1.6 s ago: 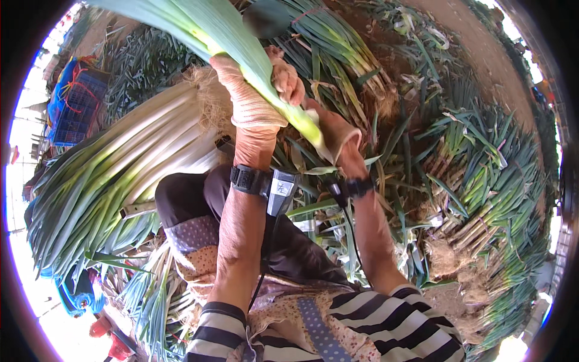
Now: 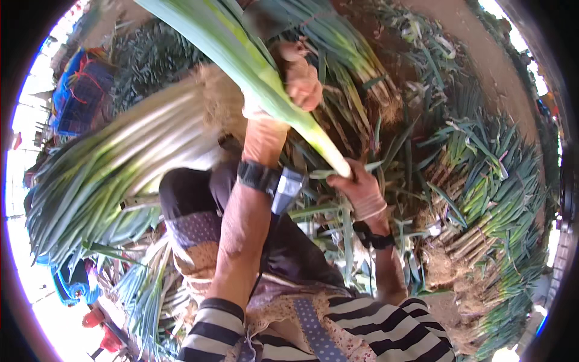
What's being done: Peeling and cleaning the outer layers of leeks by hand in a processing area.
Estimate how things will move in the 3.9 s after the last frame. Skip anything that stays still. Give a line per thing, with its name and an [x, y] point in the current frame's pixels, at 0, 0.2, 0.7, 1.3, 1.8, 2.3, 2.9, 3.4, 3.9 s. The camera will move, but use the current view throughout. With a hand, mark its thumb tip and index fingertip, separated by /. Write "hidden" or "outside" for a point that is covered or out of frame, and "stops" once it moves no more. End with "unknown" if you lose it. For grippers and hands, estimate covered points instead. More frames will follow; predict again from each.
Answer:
long leek with white stalk and green leaves: [285, 107] [309, 60] [307, 64] [330, 82] [303, 115] [278, 113] [286, 122] [281, 114] [279, 110]
left hand: [264, 62]/[299, 53] [267, 50]/[291, 43] [314, 72]/[312, 65] [350, 138]/[352, 138] [261, 48]/[318, 55] [213, 37]/[268, 39] [218, 45]/[260, 49] [200, 48]/[242, 47] [201, 47]/[256, 40]
right hand: [330, 181]/[339, 162] [345, 159]/[364, 149] [354, 156]/[379, 148] [347, 186]/[347, 179] [333, 172]/[356, 156] [338, 211]/[344, 215] [370, 260]/[375, 261] [363, 196]/[384, 173] [317, 179]/[329, 135]

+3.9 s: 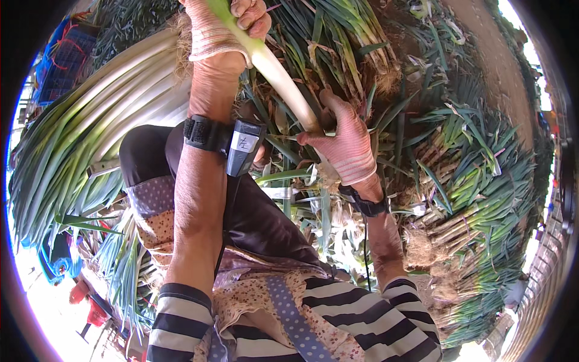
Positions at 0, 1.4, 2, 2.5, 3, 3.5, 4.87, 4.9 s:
long leek with white stalk and green leaves: [262, 56] [277, 77] [274, 74] [261, 66] [277, 74] [249, 67] [237, 78] [240, 78]
left hand: outside outside outside outside outside outside [119, 15]/outside [120, 14]/outside
right hand: [302, 142]/[322, 93] [335, 205]/[339, 195] [337, 175]/[351, 158] [359, 205]/[367, 192] [335, 207]/[333, 200] [373, 204]/[400, 175] [345, 226]/[356, 221] [352, 218]/[360, 213]

